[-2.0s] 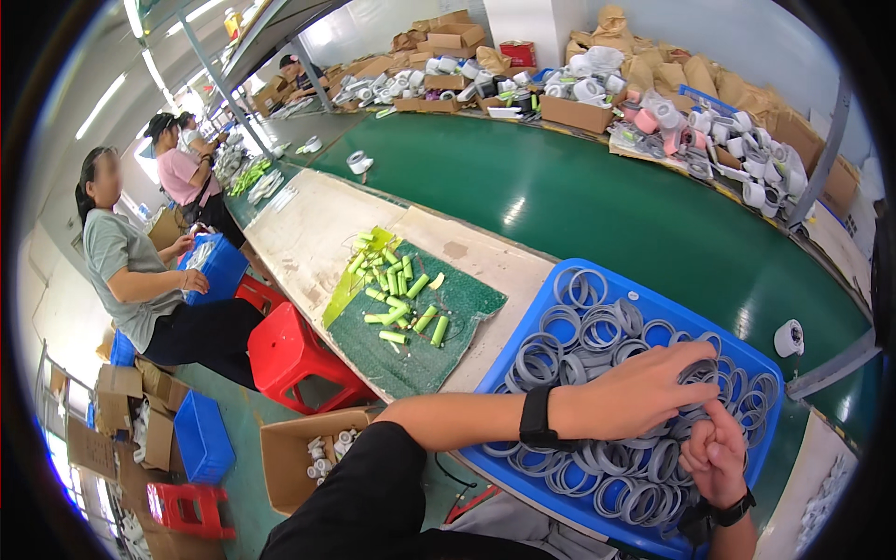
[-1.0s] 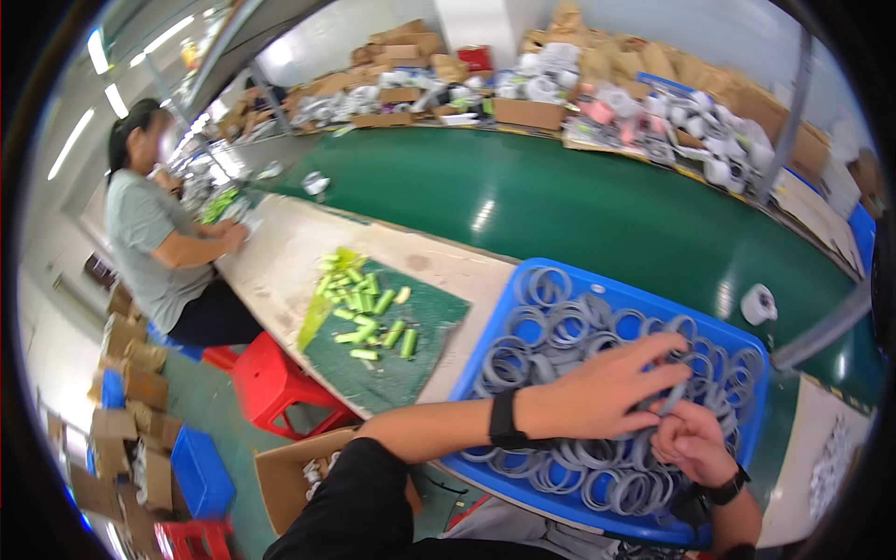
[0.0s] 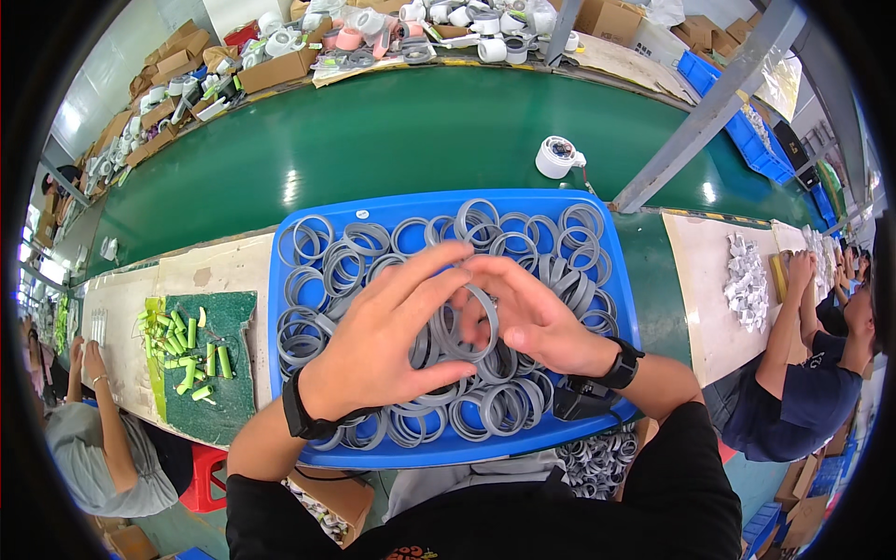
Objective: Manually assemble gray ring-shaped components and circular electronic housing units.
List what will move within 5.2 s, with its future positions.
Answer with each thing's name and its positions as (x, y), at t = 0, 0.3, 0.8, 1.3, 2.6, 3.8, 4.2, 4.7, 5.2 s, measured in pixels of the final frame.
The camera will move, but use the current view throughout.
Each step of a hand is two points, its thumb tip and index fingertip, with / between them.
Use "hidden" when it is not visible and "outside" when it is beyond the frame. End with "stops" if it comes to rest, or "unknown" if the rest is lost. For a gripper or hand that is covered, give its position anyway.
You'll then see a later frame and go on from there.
gray plastic ring: (465, 322) (478, 338) (474, 348) (527, 311) (525, 130) (495, 134) (492, 134) (482, 135) (456, 144)
left hand: (463, 373)/(472, 270) (468, 386)/(481, 274) (461, 383)/(485, 299) (472, 390)/(481, 277) (384, 296)/(361, 254) (377, 301)/(352, 233) (384, 305)/(364, 233) (391, 313)/(381, 237) (406, 301)/(408, 234)
right hand: (498, 333)/(455, 279) (516, 334)/(450, 280) (486, 399)/(440, 298) (533, 404)/(489, 250) (534, 150)/(515, 112) (509, 152)/(487, 113) (503, 155)/(487, 118) (492, 156)/(479, 117) (472, 157)/(452, 128)

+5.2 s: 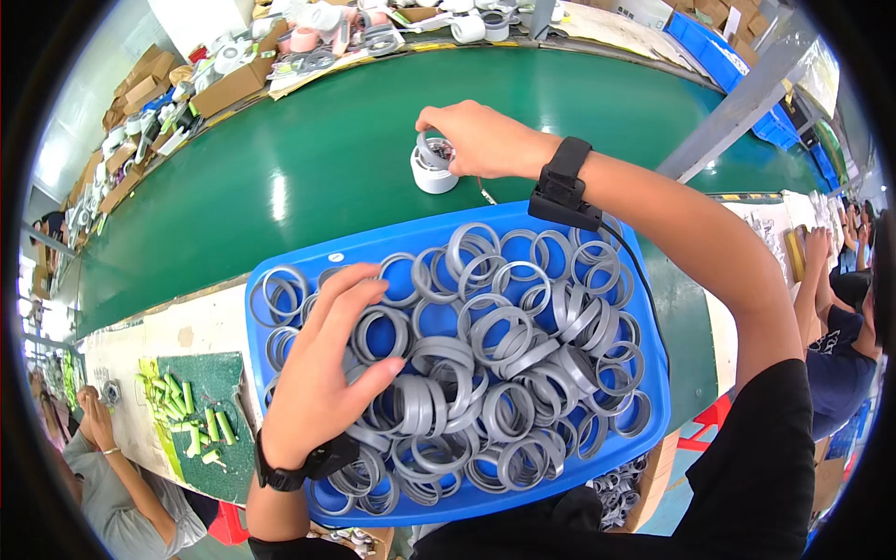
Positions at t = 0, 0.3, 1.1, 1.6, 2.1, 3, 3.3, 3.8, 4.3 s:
gray plastic ring: (434, 148) (433, 149) (441, 154) (433, 146) (434, 136) (225, 258) (183, 301) (117, 430) (115, 412)
white round electronic housing: (434, 167) (434, 166) (433, 168) (419, 163) (420, 156) (169, 327) (132, 341) (87, 447) (83, 434)
left hand: (394, 366)/(384, 290) (401, 342)/(386, 276) (416, 313)/(407, 273) (423, 302)/(413, 274) (432, 290)/(419, 264) (217, 419)/(70, 311) (162, 392)/(47, 335) unknown
right hand: (454, 162)/(426, 129) (451, 159)/(418, 138) (447, 167)/(412, 153) (431, 178)/(391, 152) (433, 179)/(387, 151) (189, 463)/(46, 352) unknown

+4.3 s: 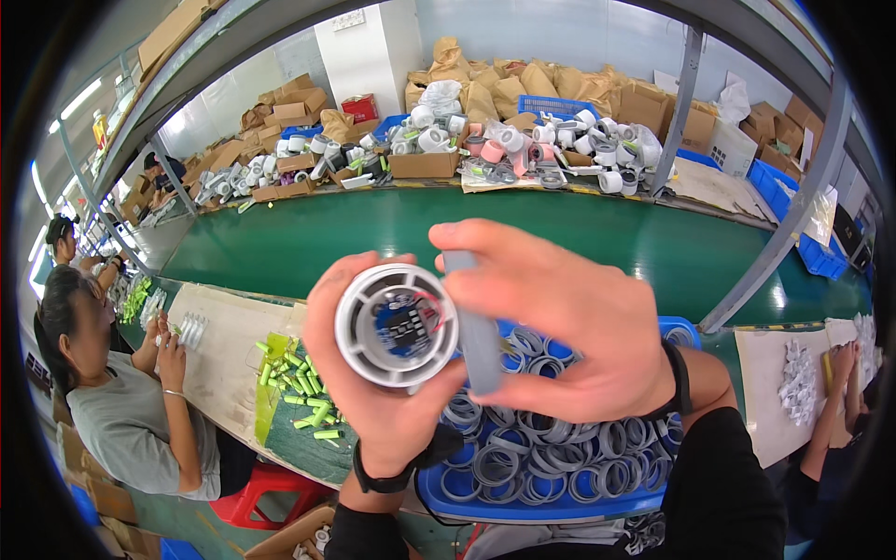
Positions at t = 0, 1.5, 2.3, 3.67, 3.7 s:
gray plastic ring: (475, 323) (496, 278) stops
white round electronic housing: (396, 326) (497, 284) stops
left hand: (476, 351)/(336, 270) (568, 409)/(582, 369) (566, 408)/(573, 374) stops
right hand: (476, 399)/(444, 281) (627, 385)/(607, 354) (630, 374)/(614, 355) stops

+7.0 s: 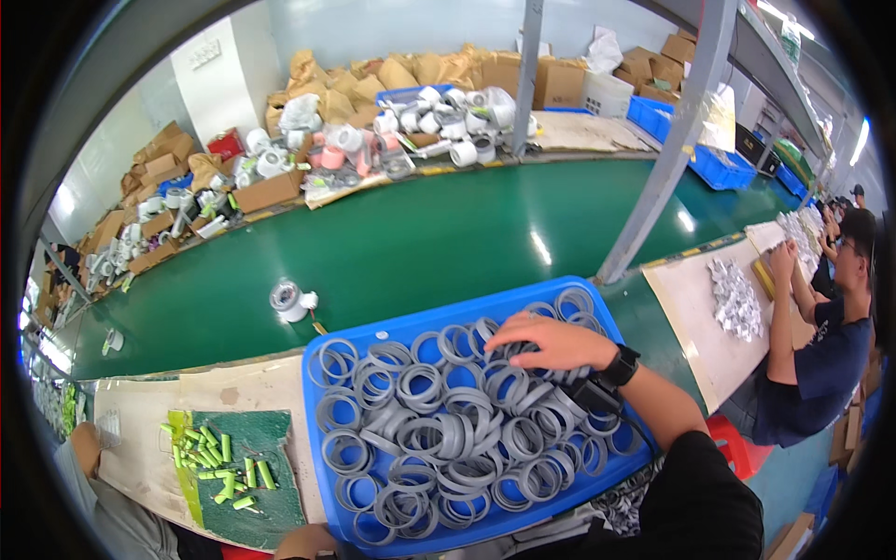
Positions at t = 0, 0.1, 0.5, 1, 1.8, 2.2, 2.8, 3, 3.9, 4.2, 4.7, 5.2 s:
right hand: (514, 366)/(490, 348) (509, 369)/(483, 351) (535, 363)/(510, 345) (526, 363)/(500, 348) stops

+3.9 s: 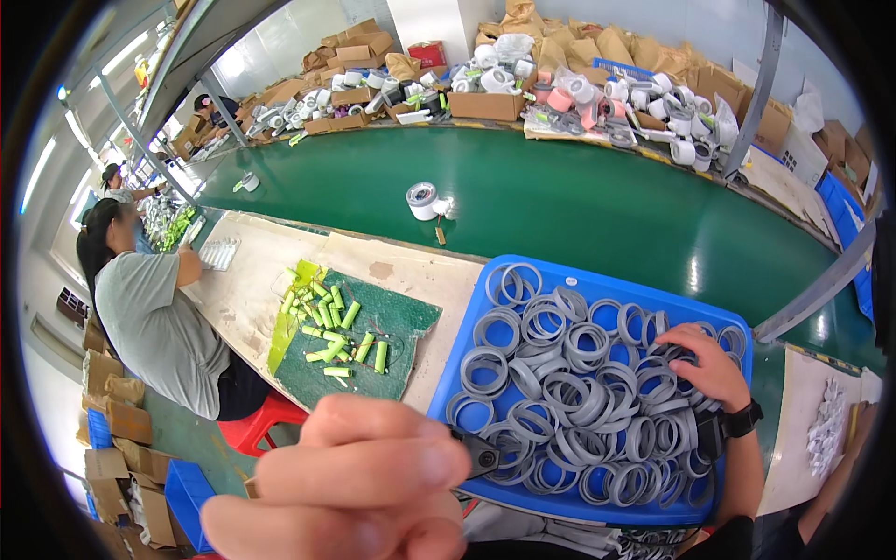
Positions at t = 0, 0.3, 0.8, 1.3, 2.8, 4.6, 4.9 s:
left hand: (448, 552)/(414, 523) outside/(446, 519) (536, 524)/(476, 466) (503, 429)/(454, 489) (494, 466)/(475, 488) (483, 494)/(444, 496) (482, 508)/(436, 495)

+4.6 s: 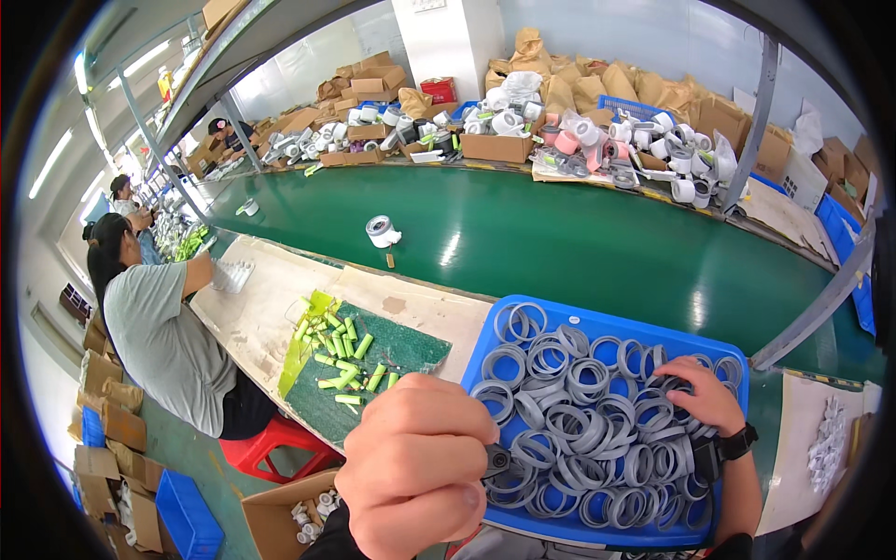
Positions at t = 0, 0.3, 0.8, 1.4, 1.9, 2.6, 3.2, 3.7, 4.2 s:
left hand: (495, 492)/(461, 496) (496, 501)/(455, 494) (513, 462)/(477, 480) (511, 455)/(478, 476) (498, 467)/(447, 487) (510, 451)/(465, 469) (522, 467)/(508, 466) (491, 457)/(463, 497) (499, 466)/(470, 491)

